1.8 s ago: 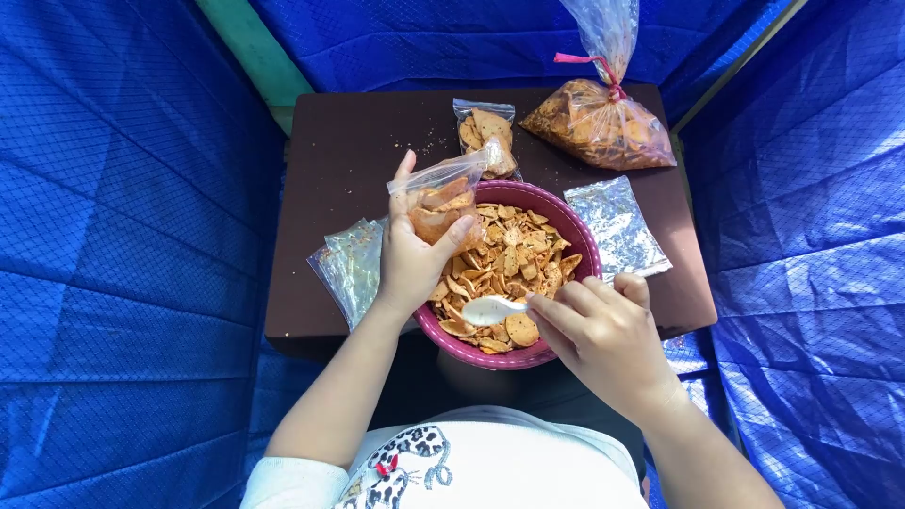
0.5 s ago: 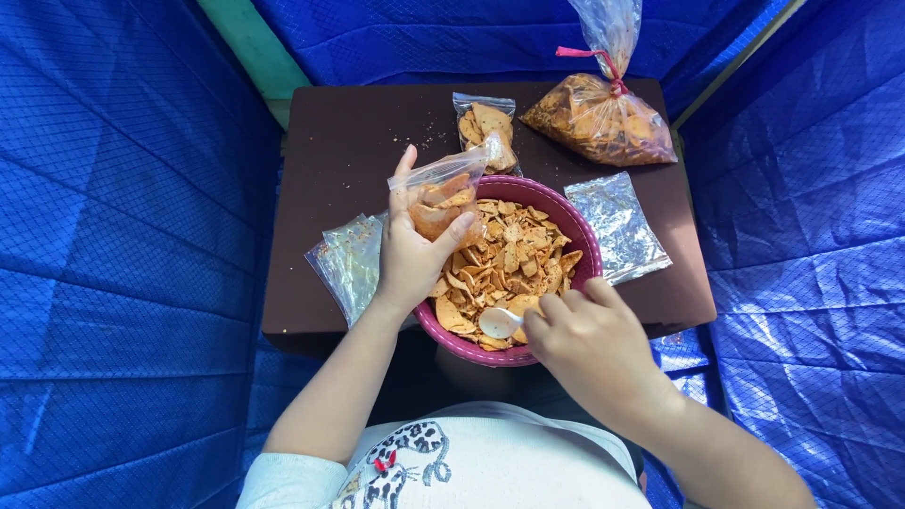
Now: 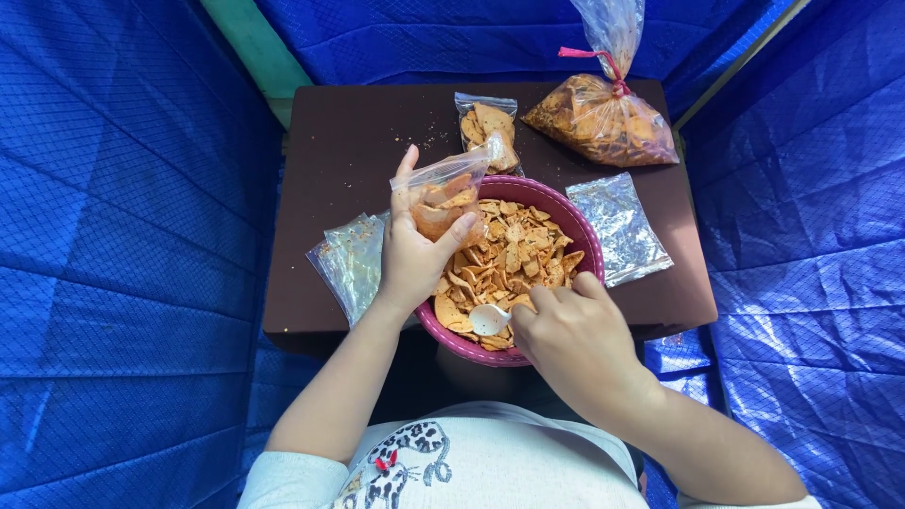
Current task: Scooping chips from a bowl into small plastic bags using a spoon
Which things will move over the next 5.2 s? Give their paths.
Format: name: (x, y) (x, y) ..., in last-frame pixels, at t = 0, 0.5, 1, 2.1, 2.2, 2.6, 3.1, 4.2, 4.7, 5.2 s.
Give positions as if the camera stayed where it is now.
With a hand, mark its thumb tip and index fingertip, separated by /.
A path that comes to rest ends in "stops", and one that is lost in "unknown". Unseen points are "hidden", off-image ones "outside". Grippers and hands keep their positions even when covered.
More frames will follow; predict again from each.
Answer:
white plastic spoon: (495, 320) (493, 320) (479, 305) (562, 182) (554, 180) (543, 201) (534, 212) (499, 241) (490, 247) (507, 221)
small clear zip bag of chips: (444, 199) (445, 199) (446, 199) (476, 247) (477, 249) (479, 251) (480, 252) (473, 259) (472, 264) (478, 258)
left hand: (473, 217)/(413, 149) (473, 216)/(413, 148) (479, 215)/(412, 144) (489, 265)/(455, 176) (489, 267)/(456, 175) (492, 269)/(455, 174) (492, 275)/(454, 176) (500, 270)/(454, 186) (507, 278)/(474, 194) (466, 238)/(478, 220)
right hand: (517, 319)/(535, 327) (519, 330)/(524, 324) (501, 318)/(502, 310) (589, 191)/(585, 183) (582, 189)/(577, 179) (573, 205)/(568, 197) (567, 218)/(558, 204) (554, 250)/(532, 237) (547, 254)/(527, 243) (576, 202)/(547, 210)

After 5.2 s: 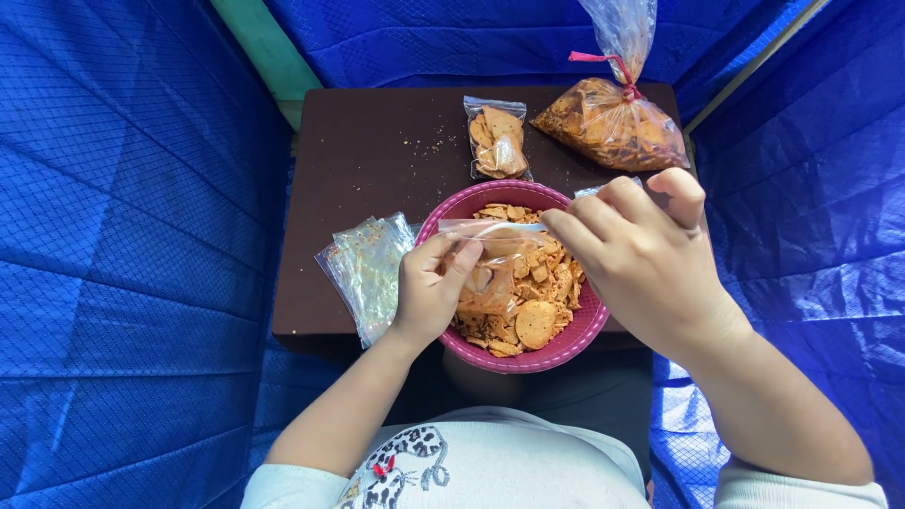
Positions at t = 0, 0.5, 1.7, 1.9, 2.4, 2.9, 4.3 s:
white plastic spoon: (518, 228) (516, 234) (510, 164) (520, 167) (575, 192) (563, 189) (562, 232)
small clear zip bag of chips: (488, 264) (487, 268) (476, 238) (487, 239) (497, 223) (494, 222) (466, 233)
left hand: (476, 245)/(488, 226) (468, 233)/(489, 209) (428, 180)/(462, 170) (447, 191)/(476, 178) (530, 242)/(487, 166) (519, 239)/(485, 169) (486, 266)/(465, 197)
right hand: (587, 209)/(558, 217) (600, 239)/(553, 224) (505, 228)/(506, 201) (488, 215)/(491, 200) (524, 203)/(529, 193) (524, 206)/(532, 214) (598, 250)/(586, 234)

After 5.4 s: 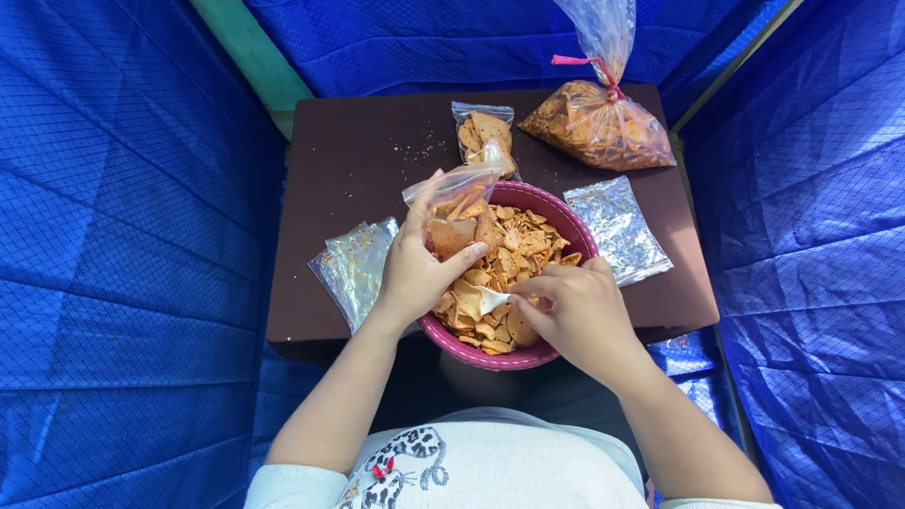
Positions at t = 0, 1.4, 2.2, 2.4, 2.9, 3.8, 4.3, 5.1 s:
white plastic spoon: (496, 298) (563, 185) (531, 203) (524, 207) (518, 208) (486, 226) (490, 226) (468, 237)
small clear zip bag of chips: (455, 212) (475, 248) (481, 250) (479, 250) (480, 253) (473, 259) stops
left hand: (487, 251)/(442, 173) (482, 288)/(460, 184) (486, 293)/(455, 182) (487, 292)/(456, 183) (488, 295)/(460, 188) (500, 296)/(460, 188) (497, 300)/(457, 187) (493, 282)/(479, 200)
right hand: (514, 300)/(516, 294) (587, 187)/(585, 180) (556, 203)/(551, 192) (547, 206)/(544, 198) (526, 198)/(542, 203) (495, 237)/(514, 212) (519, 225)/(520, 198) (536, 227)/(489, 216)

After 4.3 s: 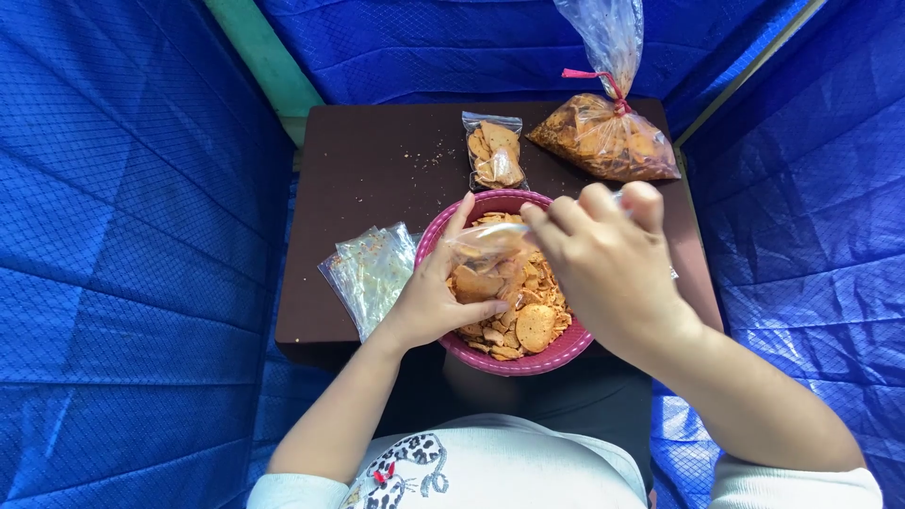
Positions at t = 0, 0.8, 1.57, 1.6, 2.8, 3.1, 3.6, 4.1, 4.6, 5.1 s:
white plastic spoon: (503, 233) (481, 243) (568, 292) (560, 293) (499, 282) (483, 293) (494, 308) (482, 270) (469, 296) (504, 281)
small clear zip bag of chips: (485, 264) (480, 266) (470, 243) (470, 242) (461, 230) (455, 228) (455, 225) (436, 224) stops
left hand: (509, 306)/(471, 195) (505, 288)/(492, 207) (494, 264)/(473, 216) (496, 265)/(474, 216) (475, 237)/(461, 206) (469, 235)/(455, 206) (465, 232)/(454, 202) (442, 228)/(425, 197) (437, 224)/(410, 187) (431, 223)/(410, 192)
right hand: (532, 233)/(533, 206) (548, 235)/(502, 224) (589, 302)/(598, 297) (584, 309)/(590, 296) (524, 289)/(527, 282) (501, 299)/(510, 293) (514, 315)/(515, 306) (507, 284)/(511, 283) (493, 298)/(490, 292) (532, 292)/(529, 282)

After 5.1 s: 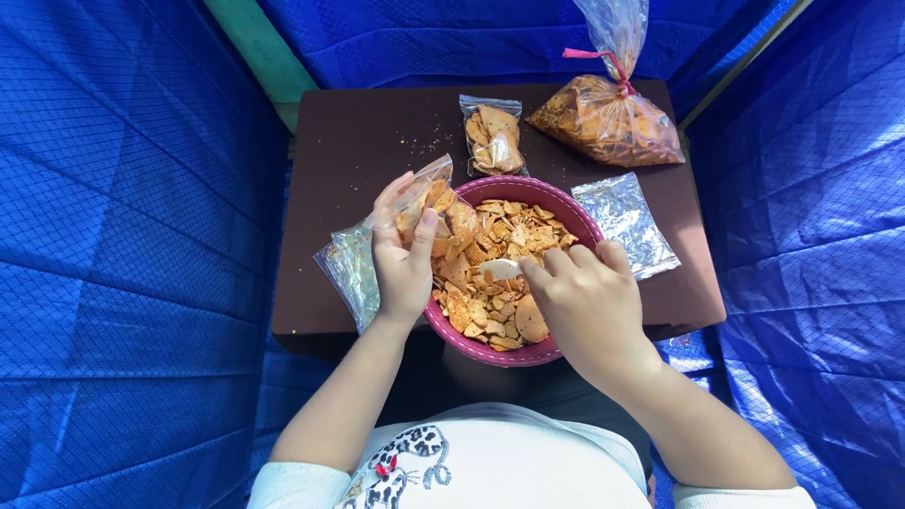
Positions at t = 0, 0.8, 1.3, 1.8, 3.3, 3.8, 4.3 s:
white plastic spoon: (505, 269) (479, 294) (483, 270) (483, 277) (478, 302) (485, 309) (560, 304)
small clear zip bag of chips: (434, 212) (430, 211) (426, 214) (427, 216) (411, 222) (432, 226) (457, 218)
left hand: (430, 210)/(408, 179) (428, 209)/(408, 179) (420, 217)/(395, 187) (420, 216)/(396, 187) (396, 216)/(368, 176) (425, 212)/(387, 168) (450, 195)/(416, 147)
right hand: (533, 279)/(530, 269) (500, 299)/(496, 289) (515, 280)/(510, 273) (515, 284)/(512, 279) (506, 319)/(492, 305) (509, 322)/(496, 312) (585, 314)/(575, 302)

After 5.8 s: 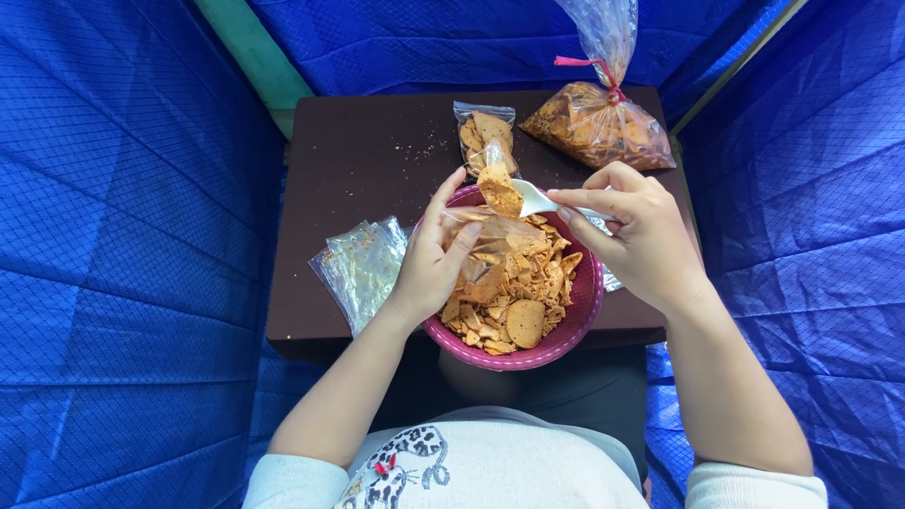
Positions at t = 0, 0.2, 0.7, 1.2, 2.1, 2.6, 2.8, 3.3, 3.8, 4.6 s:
white plastic spoon: (540, 201) (549, 199) (547, 199) (528, 192) (499, 217) (534, 217) (516, 218) (523, 234) (531, 252) (531, 252)
left hand: (478, 223)/(463, 169) (474, 222)/(460, 197) (476, 220)/(472, 217) (479, 219)/(479, 218) (478, 226)/(460, 180) (480, 240)/(458, 179) (485, 223)/(474, 193) (466, 212)/(479, 213) (460, 214)/(469, 210) (449, 213)/(450, 207)
right hand: (562, 216)/(549, 195) (573, 208)/(561, 193) (569, 207)/(558, 192) (549, 200)/(540, 186) (530, 218)/(520, 208) (561, 234)/(552, 226) (535, 225)/(532, 209) (513, 211)/(513, 219) (537, 208)/(531, 217) (531, 210)/(527, 210)

